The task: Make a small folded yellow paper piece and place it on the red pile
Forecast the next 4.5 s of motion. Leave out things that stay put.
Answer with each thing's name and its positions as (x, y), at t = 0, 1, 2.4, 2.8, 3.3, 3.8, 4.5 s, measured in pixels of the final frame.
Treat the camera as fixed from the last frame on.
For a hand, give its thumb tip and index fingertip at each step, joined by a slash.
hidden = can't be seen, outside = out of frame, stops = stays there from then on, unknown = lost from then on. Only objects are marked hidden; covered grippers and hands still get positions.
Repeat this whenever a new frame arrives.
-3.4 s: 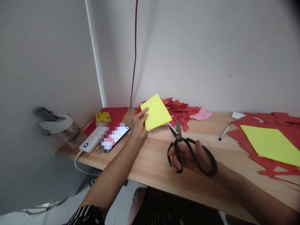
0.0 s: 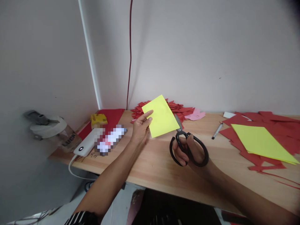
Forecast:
left hand: (154, 118)/(152, 111) (154, 119)/(153, 112) (156, 119)/(154, 113) (157, 120)/(157, 114) stops
right hand: (190, 134)/(173, 148) (190, 134)/(172, 148) (191, 132)/(175, 147) (192, 130)/(175, 146) (191, 131)/(177, 147) (192, 131)/(174, 146) (185, 134)/(168, 144)

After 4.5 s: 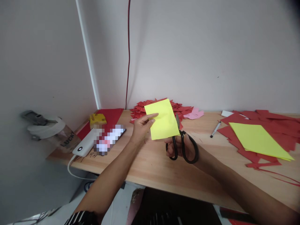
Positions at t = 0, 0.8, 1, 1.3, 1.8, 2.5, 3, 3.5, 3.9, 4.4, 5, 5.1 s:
black-handled scissors: (181, 139) (186, 139) (186, 138) (186, 138) (188, 136) (187, 136) (186, 140) (187, 137) stops
left hand: (156, 120)/(156, 114) (157, 121)/(158, 114) (158, 121)/(157, 115) (158, 121)/(158, 115) (157, 121)/(157, 114) (157, 120)/(156, 114) (155, 119)/(155, 113) (159, 123)/(159, 116) stops
right hand: (184, 133)/(167, 143) (189, 131)/(171, 145) (189, 131)/(172, 144) (187, 130)/(173, 145) (193, 129)/(174, 144) (189, 129)/(177, 146) (193, 130)/(175, 148) (195, 128)/(177, 146) (192, 129)/(177, 146) (194, 129)/(175, 146) (192, 129)/(178, 146) (191, 129)/(178, 146)

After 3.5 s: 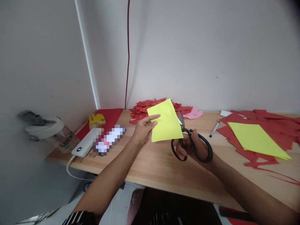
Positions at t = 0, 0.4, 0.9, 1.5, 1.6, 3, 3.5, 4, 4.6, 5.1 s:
right hand: (195, 128)/(177, 146) (192, 129)/(177, 146) (194, 129)/(175, 146) (191, 129)/(178, 146) (190, 129)/(177, 145) (196, 130)/(185, 149) (194, 128)/(182, 150) unknown

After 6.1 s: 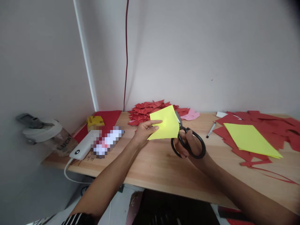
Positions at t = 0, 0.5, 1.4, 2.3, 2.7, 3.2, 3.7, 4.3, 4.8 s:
black-handled scissors: (185, 134) (184, 134) (179, 127) (181, 128) (180, 129) (182, 127) (180, 129) (182, 127) (187, 124)
right hand: (189, 129)/(177, 144) (195, 128)/(176, 145) (185, 121)/(171, 136) (187, 122)/(173, 137) (184, 123)/(172, 136) (185, 121)/(173, 136) (185, 123)/(171, 136) (185, 121)/(173, 136) (191, 118)/(178, 131)

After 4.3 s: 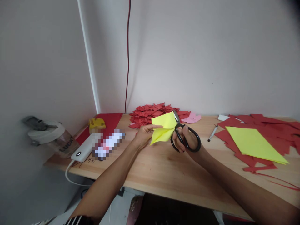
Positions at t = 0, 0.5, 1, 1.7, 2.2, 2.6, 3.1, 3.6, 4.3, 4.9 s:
black-handled scissors: (182, 131) (186, 127) (211, 121) (209, 126) (211, 129) stops
yellow paper sheet: (164, 127) (164, 128) (164, 131) (166, 133) (163, 130) (164, 134) (172, 137) (180, 141) (175, 145) (171, 140)
yellow paper piece: hidden hidden hidden hidden hidden (162, 149) (158, 147) (159, 159) (160, 163) (160, 163)
left hand: (160, 134)/(161, 127) (160, 133)/(161, 126) (158, 129)/(159, 125) (160, 131)/(162, 126) (158, 129)/(159, 125) (160, 132)/(162, 126) (163, 136)/(165, 130) (167, 142)/(166, 143) (166, 136)/(166, 138) (165, 135)/(164, 137)
right hand: (185, 124)/(173, 139) (191, 121)/(178, 135) (204, 116)/(210, 126) (208, 128)/(215, 130) (182, 133)/(173, 125) (177, 138)/(170, 139) unknown

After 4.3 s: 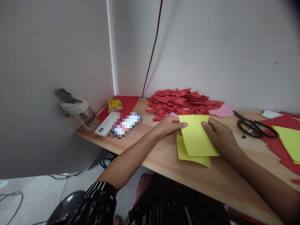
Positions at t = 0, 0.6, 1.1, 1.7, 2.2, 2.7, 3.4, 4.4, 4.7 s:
yellow paper sheet: (199, 136) (194, 130) (190, 124) (189, 122) (188, 121) (189, 121) (191, 119) (191, 120) (188, 119)
left hand: (191, 125)/(188, 127) (188, 124)/(186, 126) (186, 123)/(184, 124) (184, 121)/(182, 123) (183, 119)/(182, 121) (184, 120)/(183, 122) (184, 119)/(185, 119) (184, 123)/(185, 119) (182, 121)/(182, 117)
right hand: (202, 124)/(207, 131) (202, 124)/(202, 130) (197, 125)/(200, 133) (203, 121)/(202, 125) (198, 131)/(190, 120) (198, 133)/(189, 124) (200, 132)/(192, 124) (199, 129)/(191, 126) (201, 130)/(192, 124)

